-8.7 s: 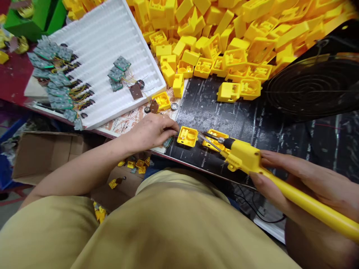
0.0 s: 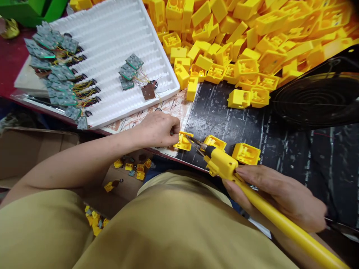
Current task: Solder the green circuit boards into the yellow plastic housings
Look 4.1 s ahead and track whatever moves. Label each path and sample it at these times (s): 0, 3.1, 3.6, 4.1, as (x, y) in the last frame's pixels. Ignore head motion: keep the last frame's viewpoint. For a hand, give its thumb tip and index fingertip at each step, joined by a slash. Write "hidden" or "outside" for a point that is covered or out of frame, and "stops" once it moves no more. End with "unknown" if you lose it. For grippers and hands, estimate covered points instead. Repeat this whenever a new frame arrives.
yellow plastic housing: (184, 141) (206, 127) stops
left hand: (173, 135)/(174, 136) (191, 44)/(195, 44) (191, 63)/(187, 66) (175, 112)/(180, 116)

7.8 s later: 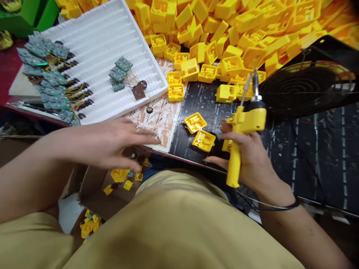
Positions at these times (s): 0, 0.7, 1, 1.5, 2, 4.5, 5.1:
yellow soldering gun: (242, 133) (267, 134) (279, 137) (262, 135) (268, 128) (239, 175) (248, 164)
yellow plastic housing: (227, 146) (240, 148) (245, 147) (243, 148) (244, 144) (248, 145) (248, 145)
yellow plastic housing: (176, 92) (180, 91) (187, 123) (185, 136) (184, 137) (189, 142) (187, 142)
yellow plastic housing: (174, 78) (175, 76) (178, 105) (208, 97) stops
left hand: (160, 153)/(172, 122) (184, 105)/(189, 92) (188, 136)/(189, 114) (187, 145)/(186, 121) (190, 95)/(189, 70) (177, 142)/(174, 145) (175, 139)/(175, 142)
right hand: (204, 157)/(217, 138) (234, 160)/(242, 140) (246, 158)/(253, 142) (227, 157)/(235, 137) (230, 145)/(246, 124) (236, 184)/(240, 182) (245, 171)/(257, 149)

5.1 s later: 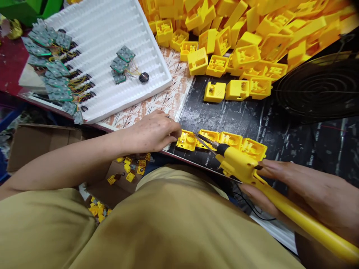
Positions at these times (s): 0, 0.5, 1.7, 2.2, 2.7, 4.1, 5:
yellow soldering gun: (250, 172) (248, 173) hidden hidden (277, 137) (227, 95) (239, 96)
green circuit board with wires: hidden hidden hidden hidden (127, 48) (199, 110) (206, 109)
green circuit board with wires: hidden hidden hidden hidden (162, 72) (180, 92) (182, 93)
left hand: (174, 137)/(175, 140) (178, 135)/(175, 135) (178, 134)/(177, 136) (143, 85)/(150, 78) (146, 20)/(140, 24) (178, 98)/(181, 85) (184, 111)/(194, 102)
right hand: (246, 178)/(261, 157) (244, 179)/(252, 160) unknown

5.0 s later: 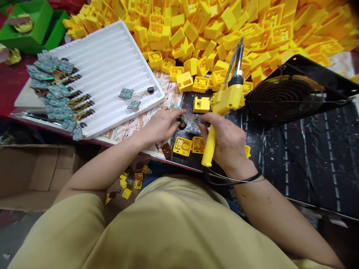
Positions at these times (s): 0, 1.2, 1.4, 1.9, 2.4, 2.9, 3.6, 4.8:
yellow soldering gun: (222, 108) (242, 108) (240, 102) (243, 100) (233, 108) (235, 109) (228, 111) (223, 104)
green circuit board with wires: (197, 120) (208, 128) (207, 127) (213, 124) (214, 123) (215, 124) (213, 122) (206, 121)
left hand: (179, 123)/(186, 114) (189, 123)/(188, 124) (189, 120)/(192, 120) (201, 122)/(202, 124) (207, 118)/(203, 120) (202, 121)/(201, 123) (195, 121)/(194, 125) (200, 124)/(197, 125)
right hand: (200, 126)/(199, 118) (211, 126)/(224, 112) (212, 125)/(220, 108) (220, 123)/(223, 112) (218, 125)/(218, 117) (223, 126)/(219, 119) (217, 125)/(212, 117) (210, 123)/(207, 113)

